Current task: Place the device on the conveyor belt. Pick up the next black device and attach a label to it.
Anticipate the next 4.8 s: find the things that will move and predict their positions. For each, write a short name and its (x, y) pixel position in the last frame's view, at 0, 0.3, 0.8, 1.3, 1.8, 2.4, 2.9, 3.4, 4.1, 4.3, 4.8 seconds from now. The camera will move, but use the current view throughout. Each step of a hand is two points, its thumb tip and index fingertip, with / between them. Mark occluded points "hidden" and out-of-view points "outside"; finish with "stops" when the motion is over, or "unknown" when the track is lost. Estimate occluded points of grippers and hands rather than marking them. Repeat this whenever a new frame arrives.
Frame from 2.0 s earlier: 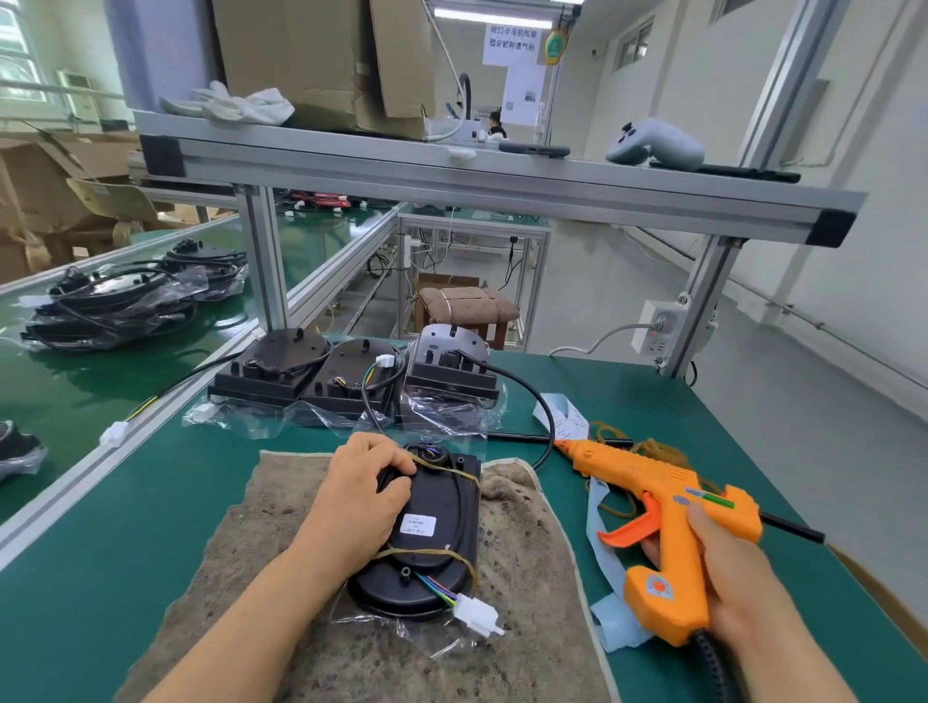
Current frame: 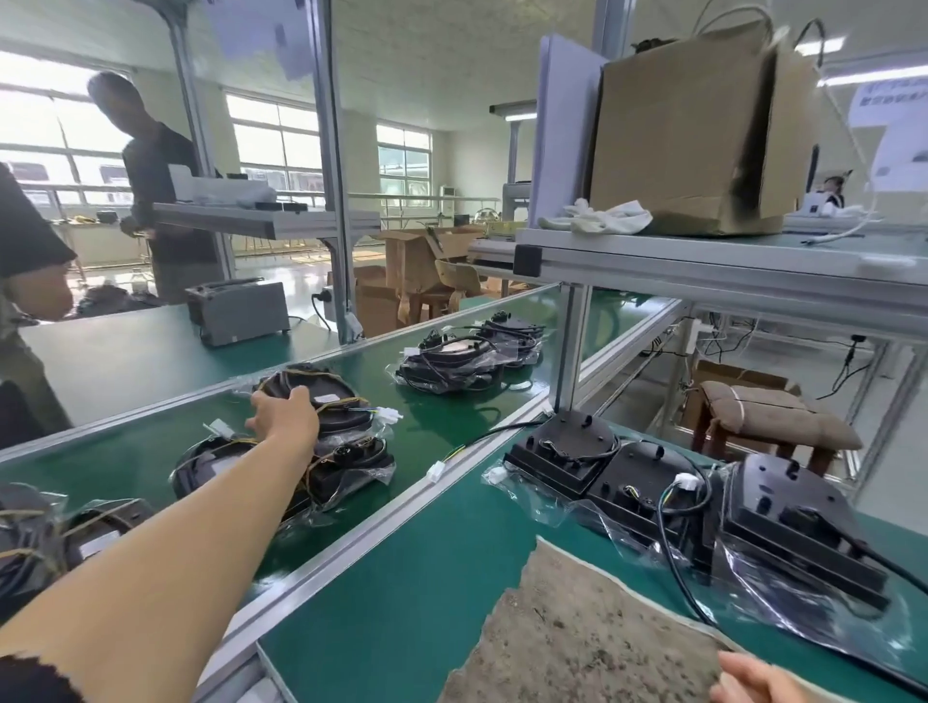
black device with rubber bands: (316, 403) (312, 397) (298, 409) (295, 423) (303, 414) (349, 434) stops
black device with red lens: (800, 529) (800, 529) (800, 529) (800, 529) (800, 529) (795, 518) (800, 497) (687, 479) (730, 654) outside outside
left hand: (299, 393)/(258, 394) (297, 395)/(263, 395) (290, 401)/(256, 407) (292, 405)/(259, 436) (341, 401)/(315, 397) (771, 482)/(752, 503) (773, 475)/(735, 478) (628, 475)/(663, 503) (667, 643)/(684, 657) (689, 527)/(704, 563) outside

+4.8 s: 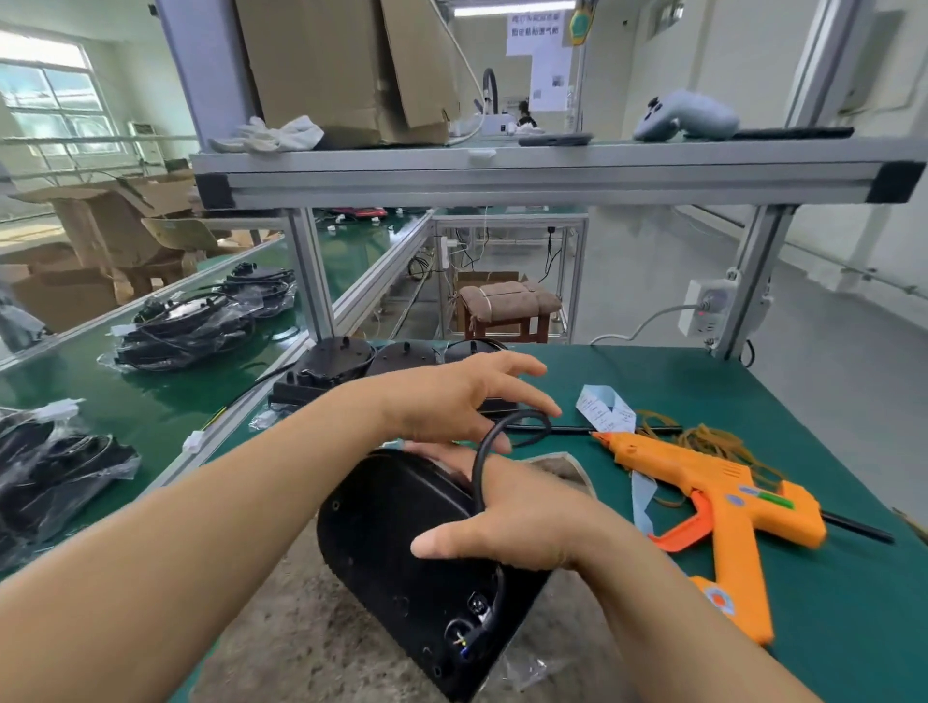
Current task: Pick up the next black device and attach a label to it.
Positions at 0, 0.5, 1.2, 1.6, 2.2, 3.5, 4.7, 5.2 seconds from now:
black device with red lens: (432, 558) (476, 524) (512, 463) (515, 454) (519, 465) (512, 472) (468, 459) (470, 499)
left hand: (505, 440)/(556, 415) (395, 356)/(409, 356) (410, 443)/(443, 397) (475, 503)/(470, 442) (524, 522)/(502, 468) (466, 526)/(467, 515) (490, 472)/(466, 449) (460, 399)/(471, 399)
right hand: (412, 540)/(397, 432) (532, 425)/(483, 429) (533, 426)/(539, 417) (544, 411)/(561, 408) (536, 425)/(573, 414) (512, 468)/(565, 423) (475, 427)/(500, 367) (486, 481)/(489, 427)

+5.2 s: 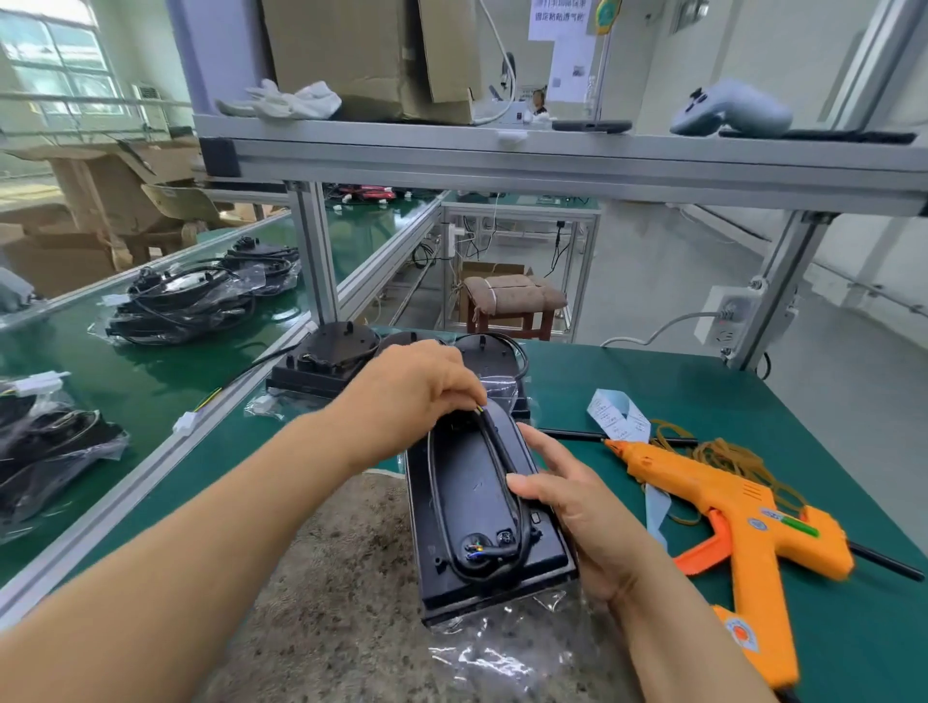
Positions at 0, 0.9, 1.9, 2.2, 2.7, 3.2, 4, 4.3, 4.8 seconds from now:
orange hot glue gun: (745, 517) (745, 517) (745, 517) (745, 517) (741, 510) (811, 558) stops
black device with red lens: (481, 510) (472, 578) (481, 575) (478, 576) (484, 558) stops
light blue label backing strip: (655, 507) (655, 507) (655, 507) (655, 507) (655, 507) (655, 507) (592, 532) (582, 534) (593, 538)
left hand: (475, 400)/(486, 400) (454, 455)/(458, 431) (429, 490)/(449, 490) (443, 490)/(460, 494) (475, 473)/(476, 479) (472, 476)/(478, 483) (506, 433)/(505, 431) (554, 423)/(558, 412) (552, 426)/(568, 413)
right hand: (498, 490)/(502, 430) (456, 483)/(466, 474) (470, 485)/(446, 467) (469, 477)/(454, 463) (620, 463)/(626, 438) (702, 479)/(686, 472) (553, 406)/(556, 408) (545, 410)/(538, 414) (567, 426)/(544, 416)

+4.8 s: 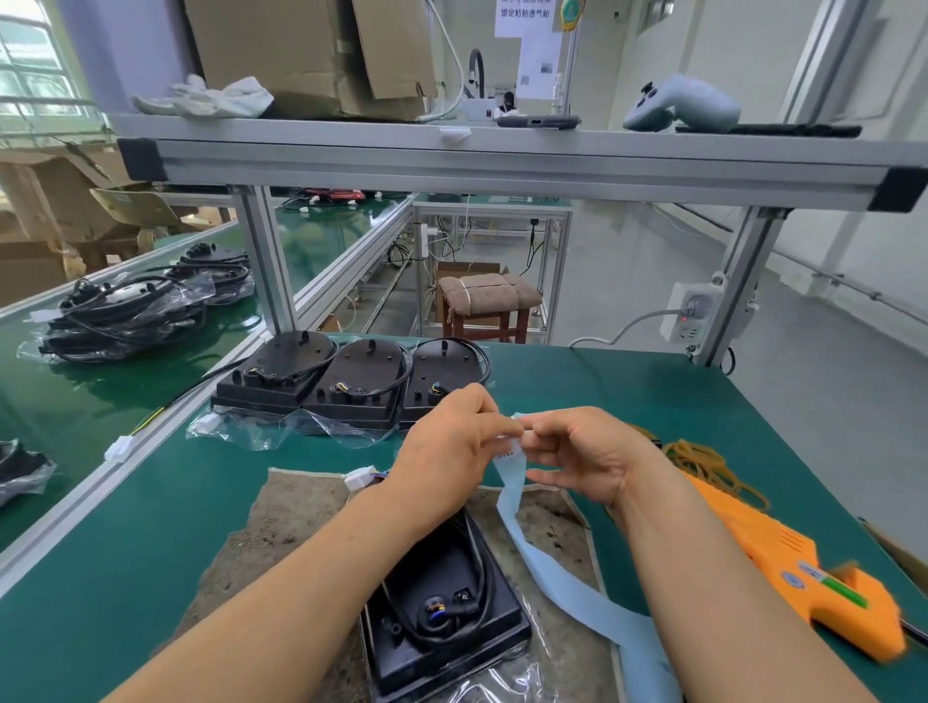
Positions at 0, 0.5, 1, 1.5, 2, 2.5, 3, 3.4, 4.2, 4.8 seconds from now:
light blue label backing strip: (539, 565) (536, 569) (537, 568) (536, 572) (535, 568) (532, 571) (530, 565) (530, 563) (521, 517) (521, 517)
small white label: (512, 446) (521, 456) (522, 453) (523, 454) (524, 448) (521, 451) (529, 452) (509, 443) (461, 423) (431, 463)
left hand: (508, 437)/(524, 423) (512, 445)/(522, 434) (516, 437)/(520, 429) (518, 437)/(511, 443) (514, 444)/(511, 426) (523, 447)/(527, 432) (523, 452)/(527, 445) (521, 454)/(526, 454) (449, 419)/(445, 404) (423, 459)/(410, 476)
right hand: (524, 437)/(500, 427) (512, 440)/(514, 435) (513, 439)/(514, 437) (513, 447)/(512, 443) (518, 438)/(515, 430) (513, 445)/(517, 434) (518, 448)/(521, 442) (519, 447)/(522, 441) (463, 429)/(460, 434) (439, 472)/(435, 452)

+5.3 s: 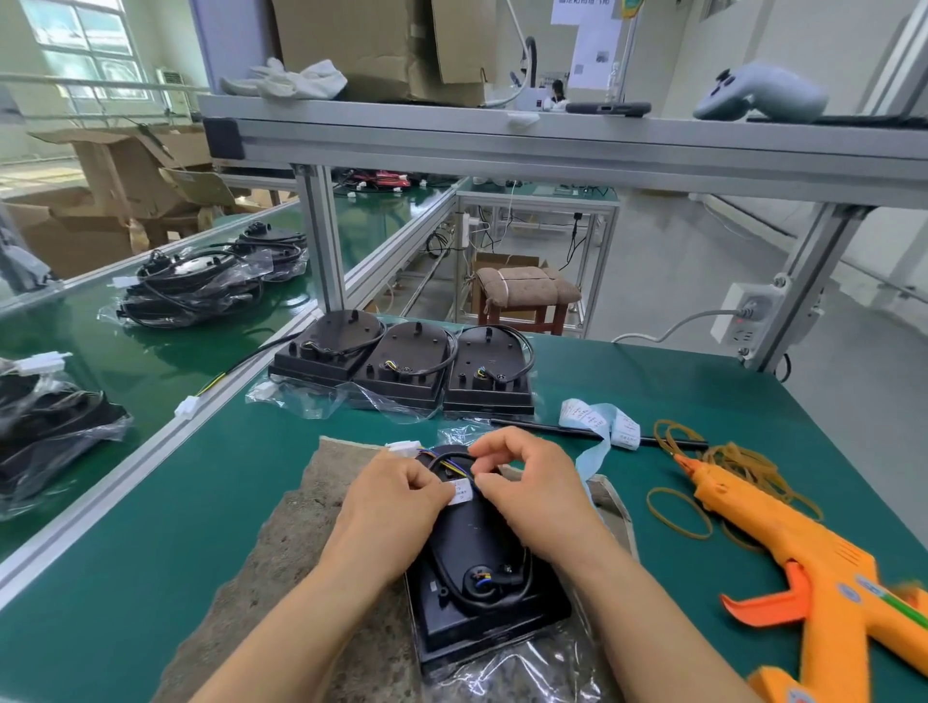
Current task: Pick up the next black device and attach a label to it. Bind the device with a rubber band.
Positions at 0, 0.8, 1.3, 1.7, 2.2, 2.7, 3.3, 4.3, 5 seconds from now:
black device with red lens: (478, 562) (477, 564) (479, 559) (475, 556) (475, 555) (472, 564) (472, 555) (487, 476) (422, 490)
tan rubber band: (679, 512) (679, 512) (679, 512) (626, 506) (547, 498) (446, 488) hidden hidden (354, 366)
left hand: (451, 480)/(440, 490) (453, 490)/(432, 499) (446, 492)/(411, 462) (452, 503)/(415, 470) (433, 480)/(397, 452) (447, 436)/(451, 447) (371, 465)/(382, 483) (434, 389)/(450, 399) (475, 471)/(399, 331)
right hand: (482, 478)/(466, 458) (455, 494)/(471, 460) (457, 490)/(478, 453) (617, 413)/(613, 425) (663, 465)/(648, 455) (457, 448)/(447, 424) (463, 436)/(526, 466) (426, 424)/(501, 340) (466, 382)/(462, 334)

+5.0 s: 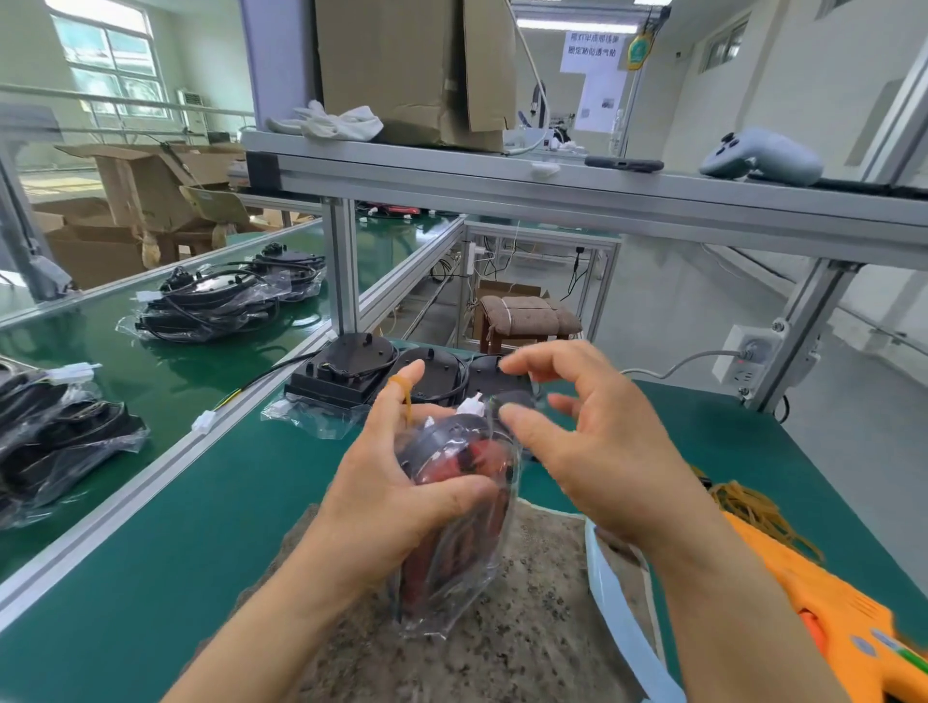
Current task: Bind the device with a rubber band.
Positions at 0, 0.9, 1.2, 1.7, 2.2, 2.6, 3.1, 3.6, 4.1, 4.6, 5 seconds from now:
black device with red lens: (452, 515) (448, 511) (450, 515) (457, 519) (449, 520) (452, 517) (467, 521) (484, 527) (484, 527) (482, 526) (475, 526)
tan rubber band: (405, 396) (377, 489) (402, 436) (423, 435) (410, 414) (427, 401) (507, 475) (515, 496) (525, 496) (519, 482) (491, 492)
left hand: (502, 498)/(431, 361) (456, 594)/(446, 531) (479, 504)/(401, 340) (466, 495)/(433, 367) (430, 486)/(422, 357) (473, 503)/(439, 360) (472, 505)/(435, 376) (475, 537)/(455, 393) (474, 527)/(452, 388) (474, 514)/(441, 383) (460, 519)/(441, 391)
right hand: (495, 413)/(493, 368) (445, 459)/(445, 393) (454, 462)/(451, 395) (468, 467)/(457, 396) (400, 430)/(423, 433) (440, 418)/(438, 406) (562, 426)/(562, 399) (536, 410)/(528, 365) (547, 463)/(537, 419) (615, 444)/(610, 408) (498, 460)/(481, 417)

